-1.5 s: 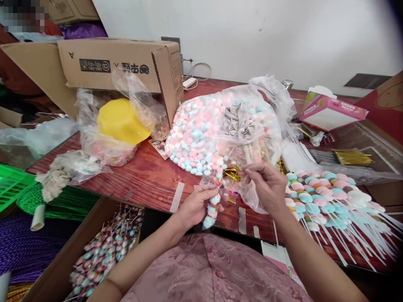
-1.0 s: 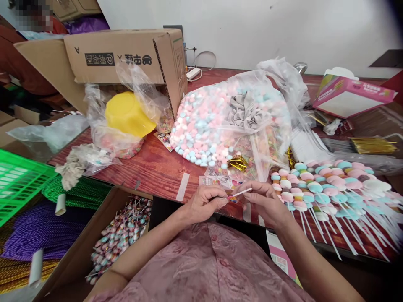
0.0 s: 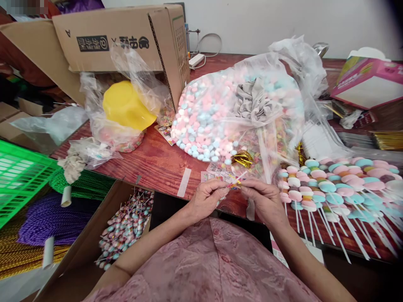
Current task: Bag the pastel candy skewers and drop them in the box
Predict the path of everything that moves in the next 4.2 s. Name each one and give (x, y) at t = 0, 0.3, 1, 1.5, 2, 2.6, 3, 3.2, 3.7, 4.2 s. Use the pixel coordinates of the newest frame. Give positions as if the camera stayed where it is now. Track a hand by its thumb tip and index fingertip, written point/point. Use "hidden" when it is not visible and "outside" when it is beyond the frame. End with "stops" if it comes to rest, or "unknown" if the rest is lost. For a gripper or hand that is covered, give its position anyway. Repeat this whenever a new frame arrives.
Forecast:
bagged blue and pink candy skewer: (220, 198) (217, 202) (220, 202) (223, 201) (211, 223) (212, 220) (237, 202) (229, 169) (229, 163) (222, 191)
gold twist tie: (232, 186) (224, 181) (222, 186) (226, 186) (233, 214) (229, 232) (235, 187) (231, 195) (233, 186) hidden
left hand: (229, 191)/(233, 191) (230, 188)/(230, 194) (229, 193)/(225, 201) (232, 192)/(227, 203) (234, 224)/(231, 226) (228, 226)/(221, 228) (248, 246)/(238, 245) (234, 168)/(238, 166) (203, 160)/(230, 174) (222, 175)/(236, 187)
right hand: (243, 188)/(241, 185) (235, 193)/(226, 187) (232, 193)/(223, 189) (233, 198)/(235, 199) (247, 220)/(235, 225) (241, 233)/(230, 235) (244, 189)/(244, 200) (240, 191)/(243, 203) (240, 186)/(233, 190) (226, 188)/(229, 187)

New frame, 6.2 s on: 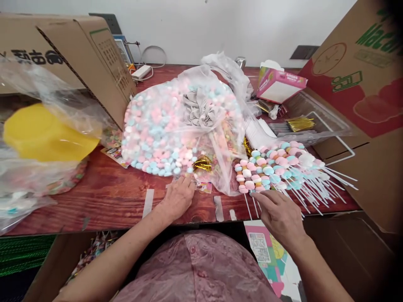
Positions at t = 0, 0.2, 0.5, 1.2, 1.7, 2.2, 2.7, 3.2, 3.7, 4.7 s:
pink and white candy skewer: (247, 175) (247, 175) (249, 175) (241, 204) (219, 192) (215, 200) (211, 202) (206, 200) (204, 200) (202, 203)
clear printed candy bag: (199, 185) (196, 186) (193, 189) (192, 194) (189, 192) (191, 199) (192, 206) (189, 210) (196, 213) (194, 211)
left hand: (185, 190)/(190, 189) (182, 191)/(187, 195) (182, 199)/(187, 199) (185, 196)/(188, 197) (185, 194)/(187, 194) (188, 199)/(189, 202) (190, 205)/(190, 207) (208, 226)/(201, 216) (220, 244)/(202, 218) (218, 232)/(214, 210)
right hand: (264, 201)/(251, 196) (264, 199)/(251, 198) (259, 191)/(249, 185) (255, 201)/(251, 205) (246, 198)/(242, 194) (238, 201)/(235, 196) (233, 202)/(231, 198) (227, 191)/(227, 191) (214, 174)/(221, 180) (209, 178)/(218, 187)

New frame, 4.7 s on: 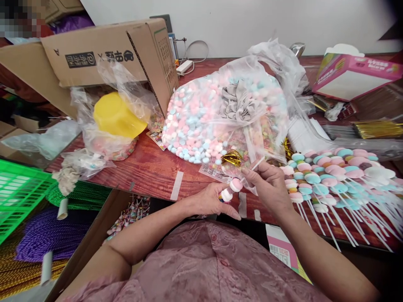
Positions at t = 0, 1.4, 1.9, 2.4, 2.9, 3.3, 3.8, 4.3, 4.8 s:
pink and white candy skewer: (228, 193) (222, 189) (224, 194) (225, 197) (229, 203) (209, 214) (210, 211) (218, 197) (211, 199)
clear printed candy bag: (220, 197) (210, 195) (213, 197) (219, 203) (220, 204) (211, 212) (211, 210) (218, 197) (211, 199)
left hand: (243, 222)/(239, 202) (219, 222)/(228, 192) (224, 222)/(232, 199) (233, 240)/(238, 216) (236, 231)/(244, 206) (239, 234)/(230, 214) (231, 211)/(223, 208) (227, 186)/(227, 187) (221, 180)/(218, 187)
right hand: (242, 168)/(249, 179) (249, 177)/(248, 178) (248, 179)/(246, 181) (248, 176)/(244, 177) (253, 196)/(249, 205) (225, 197)/(223, 204) (223, 189)/(226, 196) (230, 173)/(233, 178) (226, 175)/(226, 186)

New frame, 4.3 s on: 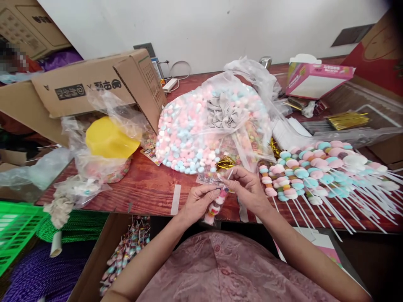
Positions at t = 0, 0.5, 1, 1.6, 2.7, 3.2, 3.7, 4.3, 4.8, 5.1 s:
pink and white candy skewer: (215, 206) (209, 209) (212, 199) (211, 198) hidden (199, 229) (208, 213) (188, 216) (192, 216) (196, 214)
clear printed candy bag: (215, 206) (209, 209) (212, 199) (211, 198) hidden (199, 229) (194, 223) (188, 216) (192, 216) (196, 214)
gold twist tie: hidden hidden hidden hidden hidden hidden hidden (226, 164) (224, 158) (217, 167)
left hand: (222, 194)/(224, 195) (216, 189)/(215, 196) (206, 188)/(210, 182) (213, 191)/(220, 195) (213, 206)/(215, 211) (223, 220)/(214, 229) (216, 208)/(217, 217) (193, 195)/(196, 203) (199, 196)/(202, 203) (204, 194)/(205, 201)
right hand: (223, 181)/(227, 185) (219, 184)/(222, 194) (215, 188)/(215, 193) (216, 191)/(205, 187) (219, 196)/(225, 204) (224, 215)/(223, 221) unknown

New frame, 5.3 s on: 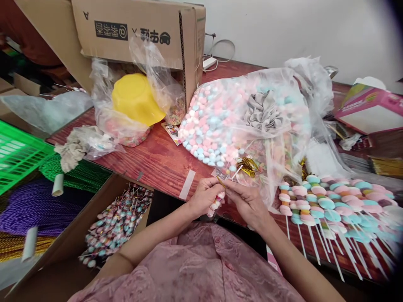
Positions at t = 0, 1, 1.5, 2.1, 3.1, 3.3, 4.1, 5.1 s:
pink and white candy skewer: (215, 204) (221, 208) (212, 229) (212, 223) (235, 175) (228, 178) hidden hidden
clear printed candy bag: (215, 204) (221, 208) (212, 229) (212, 223) (235, 175) (228, 178) hidden hidden
gold twist tie: (222, 184) (233, 192) (238, 224) (236, 240) hidden hidden hidden hidden
clear printed candy bag: (224, 178) (224, 178) (224, 178) (224, 178) (224, 178) (224, 178) (224, 178) (231, 199)
left hand: (229, 187)/(224, 194) (238, 198)/(230, 204) (236, 238)/(234, 235) (234, 239)/(226, 235) (250, 204)/(243, 168) (235, 186)/(236, 185) (196, 197)/(197, 196) (221, 203)/(231, 194)
right hand: (230, 190)/(220, 181) (236, 202)/(235, 202) (252, 243)/(235, 242) (246, 239)/(236, 238) (242, 175)/(240, 182) (238, 176)/(237, 183) (236, 206)/(236, 210) (242, 203)/(232, 203)

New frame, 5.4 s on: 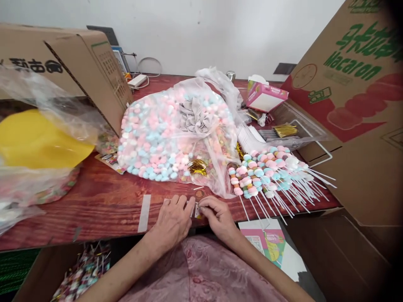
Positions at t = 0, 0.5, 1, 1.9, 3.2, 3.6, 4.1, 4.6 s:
pink, white and yellow candy skewer: (244, 184) (244, 184) (244, 184) (246, 203) (240, 209) (221, 199) (219, 204) (210, 215)
clear printed candy bag: (196, 210) (192, 203) (190, 198) (190, 198) (190, 202) (194, 207) (198, 212) (200, 217)
left hand: (185, 215)/(193, 200) (183, 206)/(190, 200) (181, 197)/(185, 202) (179, 205)/(183, 208) (181, 205)/(180, 210) (186, 209)/(183, 215) (187, 217)/(188, 219) (192, 222)/(194, 222)
right hand: (202, 206)/(198, 212) (208, 210)/(199, 202) (260, 202)/(249, 199) (267, 201)/(264, 201) (256, 209)/(258, 206) (247, 191)/(250, 191) (240, 193)/(241, 191) (234, 206)/(233, 204)

